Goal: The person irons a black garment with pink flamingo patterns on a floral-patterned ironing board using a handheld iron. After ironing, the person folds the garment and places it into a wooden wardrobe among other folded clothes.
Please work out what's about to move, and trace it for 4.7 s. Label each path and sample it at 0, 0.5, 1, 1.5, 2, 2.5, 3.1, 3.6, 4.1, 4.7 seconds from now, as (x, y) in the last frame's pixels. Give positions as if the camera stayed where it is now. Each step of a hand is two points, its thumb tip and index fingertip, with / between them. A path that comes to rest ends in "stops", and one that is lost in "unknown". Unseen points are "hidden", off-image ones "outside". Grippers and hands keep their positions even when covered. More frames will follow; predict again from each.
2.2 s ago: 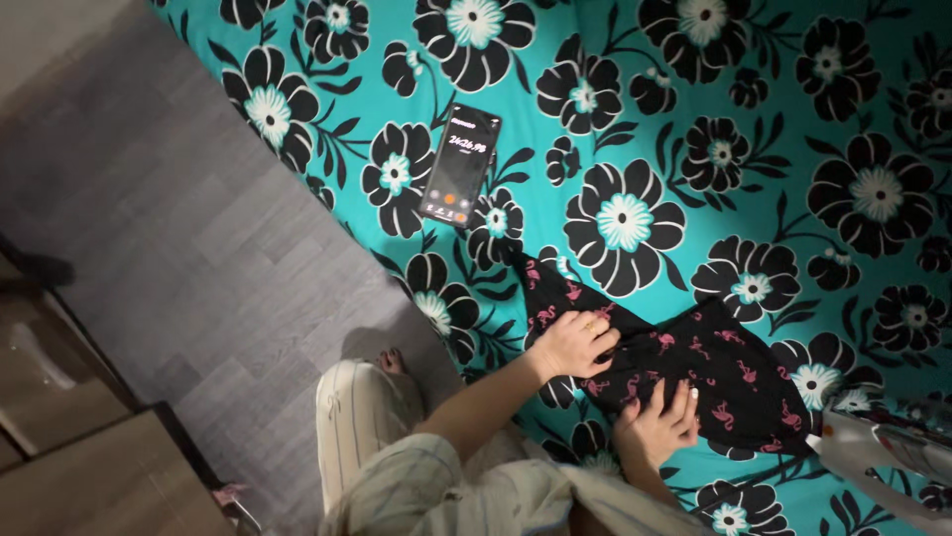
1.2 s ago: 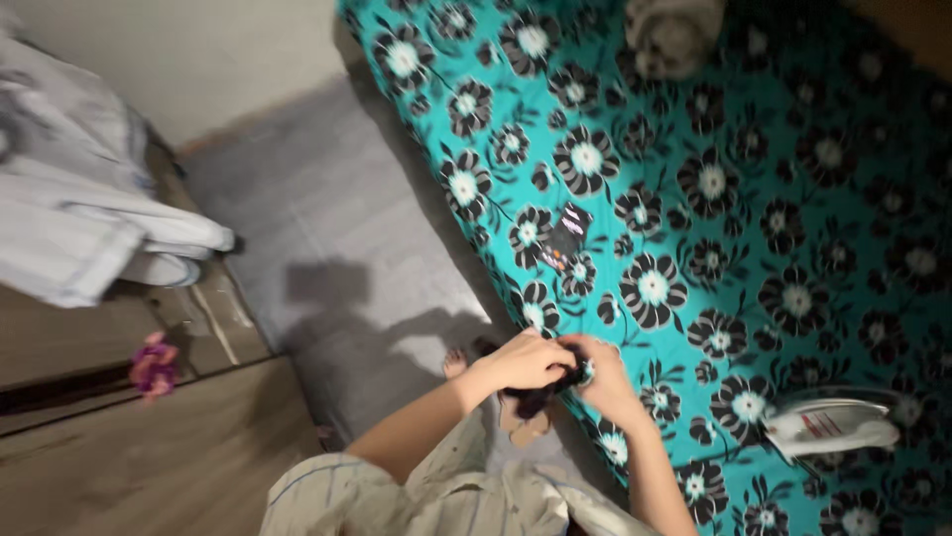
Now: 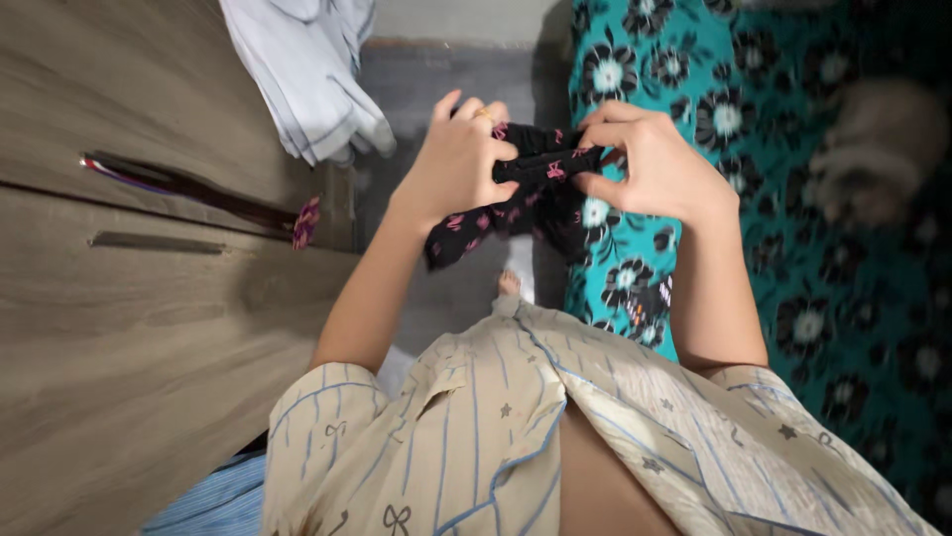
black flamingo-print garment: (524, 186) (531, 14) outside outside outside outside outside outside outside outside
white shirt on pink hanger: (305, 74) (305, 74) (305, 74) (305, 74) (305, 74) (305, 74) outside outside outside outside
left hand: (513, 187)/(507, 163) (497, 75)/(481, 46) outside outside outside outside outside outside outside outside
right hand: (590, 176)/(588, 151) (561, 9)/outside outside outside outside outside outside unknown

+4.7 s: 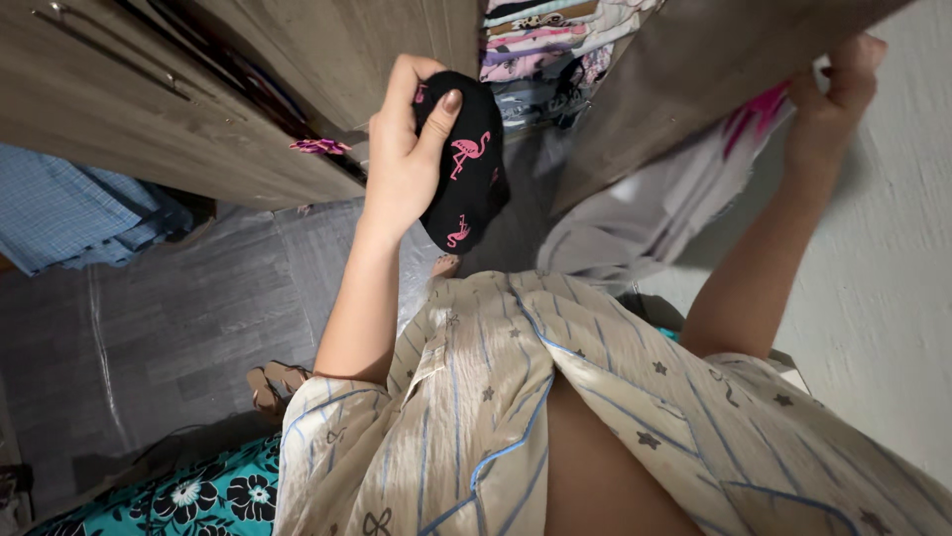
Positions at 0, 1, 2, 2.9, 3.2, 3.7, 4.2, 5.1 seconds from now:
black flamingo-print garment: (464, 161) (557, 127) outside outside outside outside stops
folded light blue garment: hidden hidden outside outside outside outside outside (612, 21)
wooden wardrobe door: (692, 74) (833, 21) stops
white shirt on pink hanger: (669, 201) (762, 192) stops
left hand: (455, 91)/(444, 84) (605, 55)/(610, 29) outside outside outside outside outside outside
right hand: (795, 78)/(807, 47) (553, 145)/(553, 146) outside outside outside outside unknown

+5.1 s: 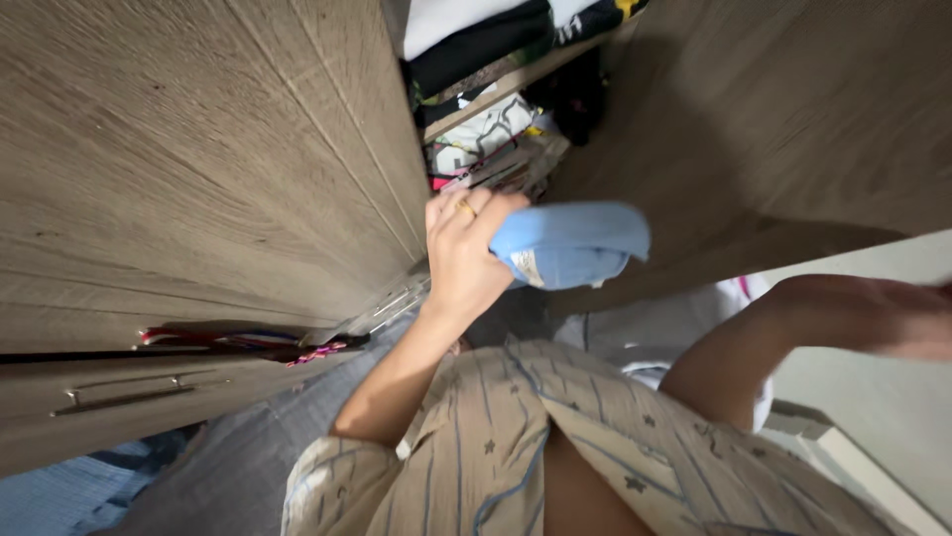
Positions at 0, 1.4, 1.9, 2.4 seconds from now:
folded light blue garment: (571, 244) (383, 405) (326, 452) outside
wooden wardrobe door: (788, 149) (537, 60) (502, 101) hidden
white shirt on pink hanger: (677, 335) (491, 279) (443, 299) outside
left hand: (526, 221)/(524, 204) (337, 470)/(324, 459) outside/(231, 534) outside
right hand: (944, 274)/outside (456, 160)/(452, 96) (394, 169)/(399, 125) outside

